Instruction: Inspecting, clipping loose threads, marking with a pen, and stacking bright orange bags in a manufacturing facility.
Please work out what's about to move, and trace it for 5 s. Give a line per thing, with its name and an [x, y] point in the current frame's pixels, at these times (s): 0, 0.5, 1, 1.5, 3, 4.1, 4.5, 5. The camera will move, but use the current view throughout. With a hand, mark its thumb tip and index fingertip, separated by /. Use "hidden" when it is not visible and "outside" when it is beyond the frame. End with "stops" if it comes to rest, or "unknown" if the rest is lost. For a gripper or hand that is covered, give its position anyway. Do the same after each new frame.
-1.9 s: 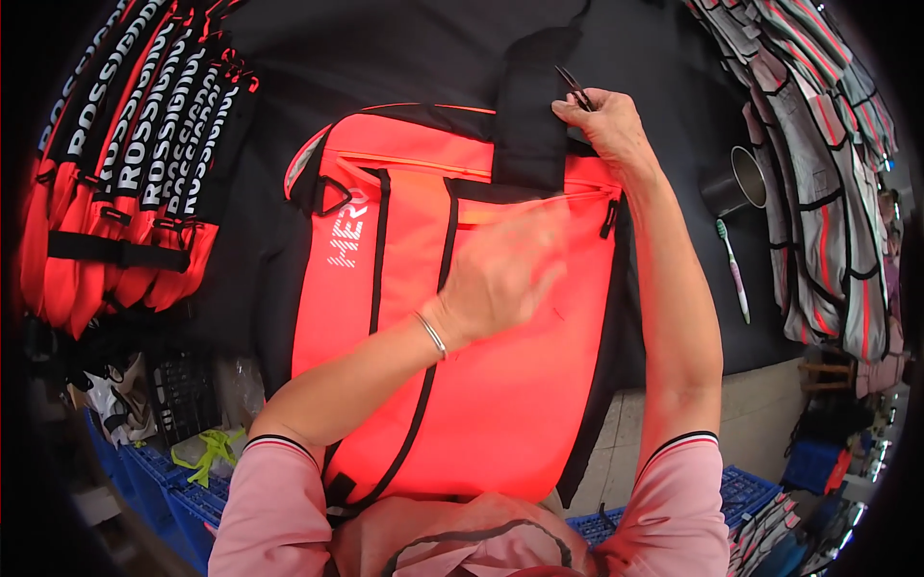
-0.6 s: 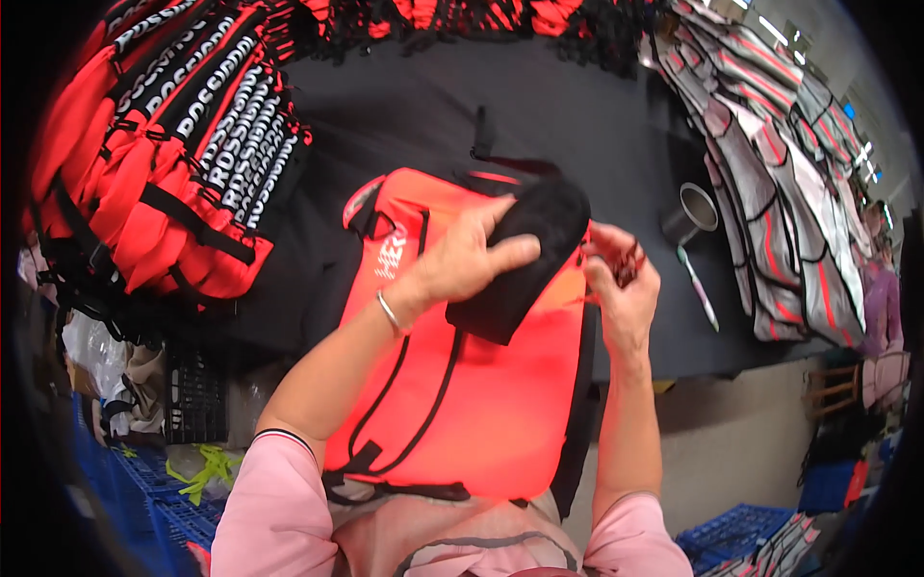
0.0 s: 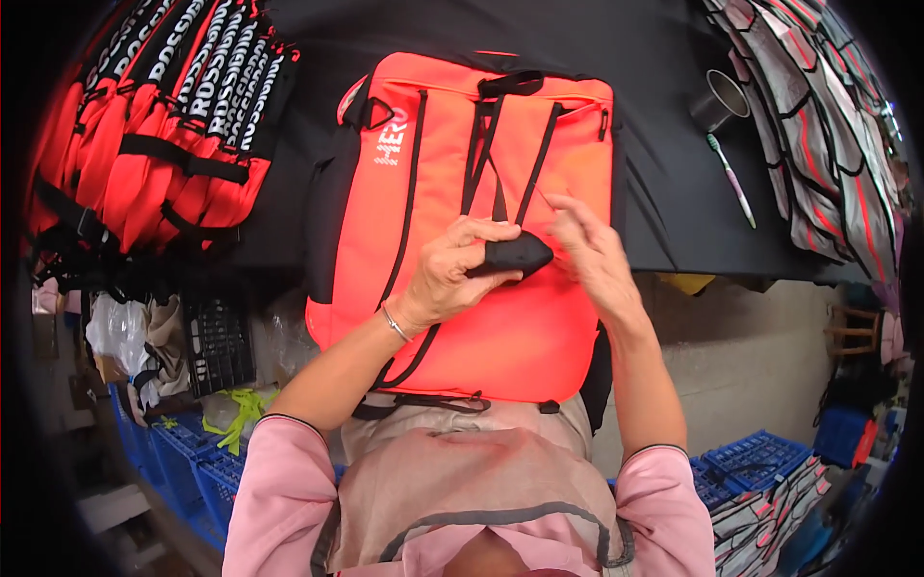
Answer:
bright orange HERO backpack: [465, 234] [466, 229] [469, 227] [464, 224] [470, 225] [454, 221] stops
thread snips with orange cord: [596, 210] [554, 267] [555, 274] [551, 273] [659, 209] [656, 235] [654, 243] [654, 245]
left hand: [516, 278]/[517, 255] [508, 267]/[516, 243] [508, 270]/[519, 249] [505, 272]/[518, 249] [377, 338]/[332, 313] [324, 236]/[324, 249] [311, 235]/[325, 255] [310, 221]/[317, 231]
right hand: [553, 213]/[544, 214] [545, 273]/[559, 263] [545, 276]/[560, 271] [542, 278]/[556, 275] [638, 205]/[643, 218] [641, 217]/[653, 215] [639, 222]/[650, 221] [640, 223]/[651, 223]

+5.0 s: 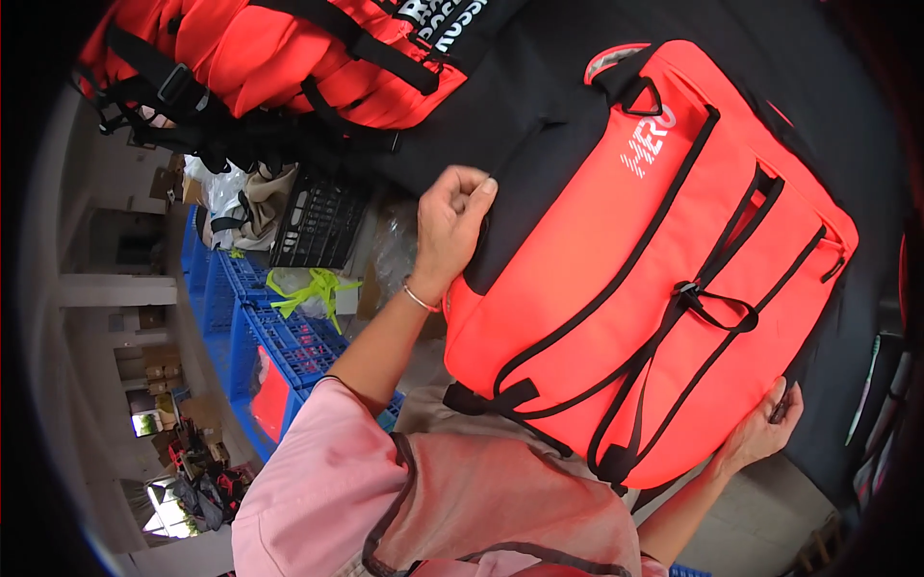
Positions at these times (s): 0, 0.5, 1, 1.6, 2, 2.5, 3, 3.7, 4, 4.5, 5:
bright orange HERO backpack: [647, 267] [655, 275] [810, 267] [698, 220] [640, 244] [619, 211] [641, 240] [658, 239] [625, 232] [604, 230] [621, 257]
thread snips with orange cord: [780, 407] [781, 398] hidden [839, 411] [806, 365] [862, 270] stops
toothbrush: [863, 389] [863, 389] [863, 389] [863, 389] [863, 389] [864, 385] hidden [902, 327] hidden hidden [865, 254]
left hand: [490, 178]/[491, 189] [525, 144]/[511, 125] [480, 47]/outside [512, 11]/outside [743, 190]/[753, 125] [699, 189]/[715, 126] [697, 265]/[735, 197] [692, 273]/[731, 208] [421, 243]/[390, 181] [432, 282]/[406, 207] [704, 192]/[695, 156]

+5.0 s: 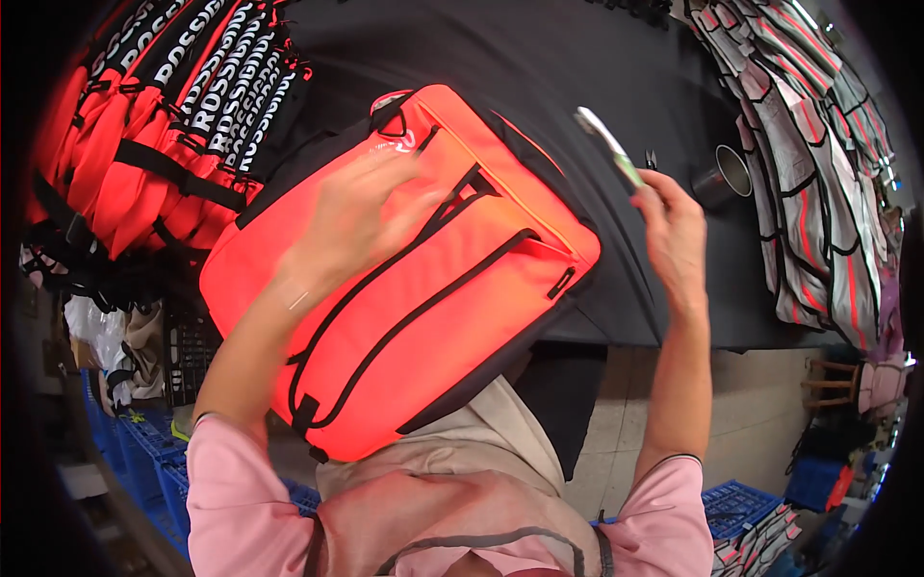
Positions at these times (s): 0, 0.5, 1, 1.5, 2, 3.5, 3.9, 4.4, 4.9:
toothbrush: [618, 156] [501, 159] [464, 162] [462, 157] [486, 175] [530, 227] [547, 250] [567, 281] [500, 200]
left hand: [439, 198]/[423, 176] [436, 221]/[435, 191] [444, 212]/[443, 181] [443, 211]/[439, 182] [438, 208]/[436, 180] [471, 305]/[480, 256] stops
right hand: [647, 188]/[639, 176] [540, 182]/[534, 162] [507, 181]/[493, 165] [510, 177]/[493, 165] [531, 191]/[516, 183] [576, 259]/[573, 251] [591, 285]/[575, 262] [615, 302]/[601, 285] [544, 229]/[536, 217]

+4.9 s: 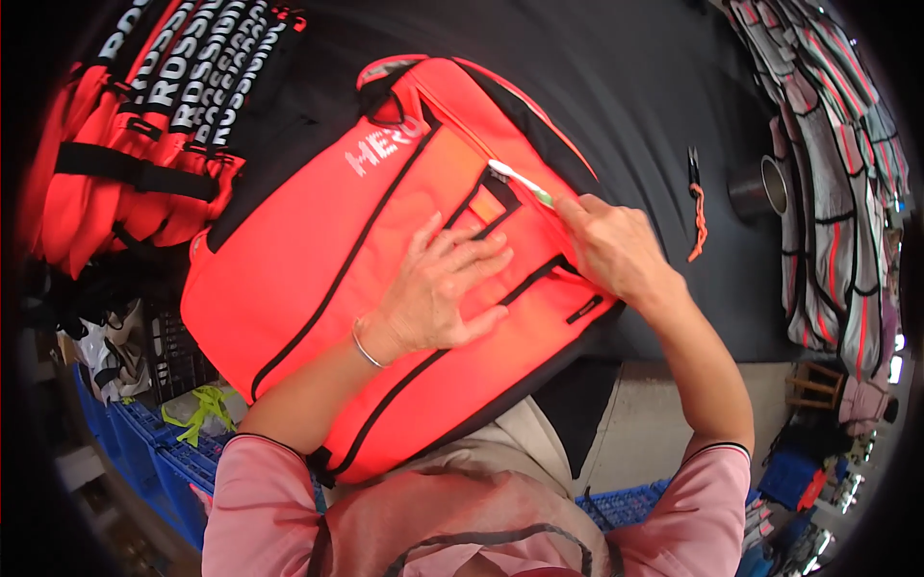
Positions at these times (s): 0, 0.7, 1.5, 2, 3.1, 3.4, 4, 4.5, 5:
bright orange HERO backpack: [397, 267] [409, 269] [408, 270] [424, 261] [397, 276] [398, 278] [391, 287] [417, 258] [422, 257]
toothbrush: [533, 189] [483, 123] [577, 226] [595, 245] [744, 232] [733, 237] [751, 288] stops
left hand: [495, 311]/[505, 255] [509, 312]/[518, 256] [512, 305]/[520, 254] [531, 288]/[532, 231] [238, 347]/[234, 324] [255, 346]/[257, 322] [301, 413]/[283, 411] [268, 331]/[243, 314] [252, 270]/[232, 257]
right hand: [579, 227]/[571, 212] [539, 157]/[526, 137] [619, 261]/[618, 254] [631, 280]/[631, 279] [747, 257]/[752, 245] [737, 261]/[742, 250] [671, 279]/[670, 277] [552, 55]/[559, 49] [433, 59]/[454, 61]

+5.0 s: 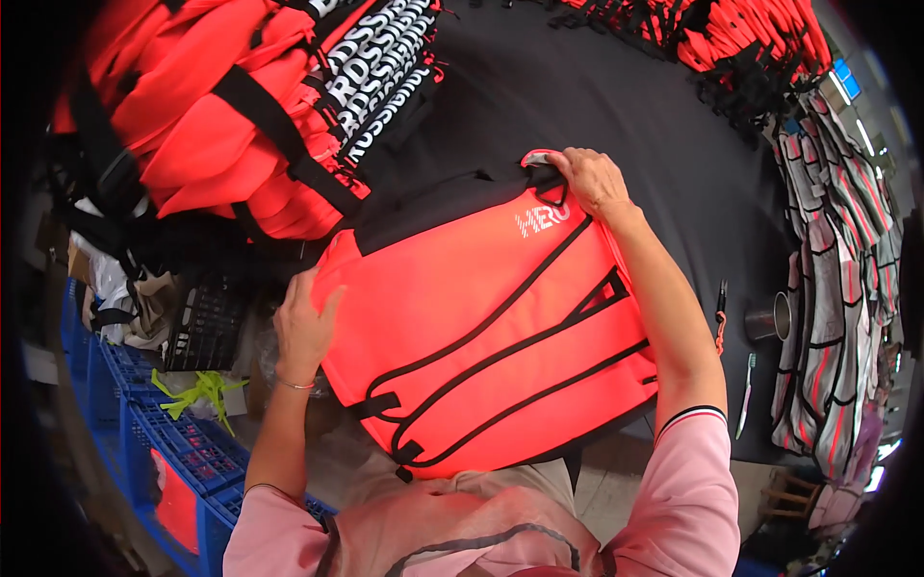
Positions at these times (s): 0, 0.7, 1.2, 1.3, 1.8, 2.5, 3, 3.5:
bright orange HERO backpack: [491, 325] [486, 325] [500, 306] [487, 305] [498, 300] [536, 195] [590, 127] hidden
left hand: [340, 288]/[322, 268] [325, 291]/[315, 301] [350, 364]/[335, 330] [357, 356]/[346, 330] [322, 325]/[345, 312] [410, 171]/[432, 189] [568, 26]/[572, 34] unknown
right hand: [551, 160]/[562, 164] [571, 146]/[578, 146] [650, 409]/[655, 403] [646, 398]/[658, 387] [691, 284]/[681, 299] [708, 186]/[699, 190] [689, 212]/[669, 201] unknown

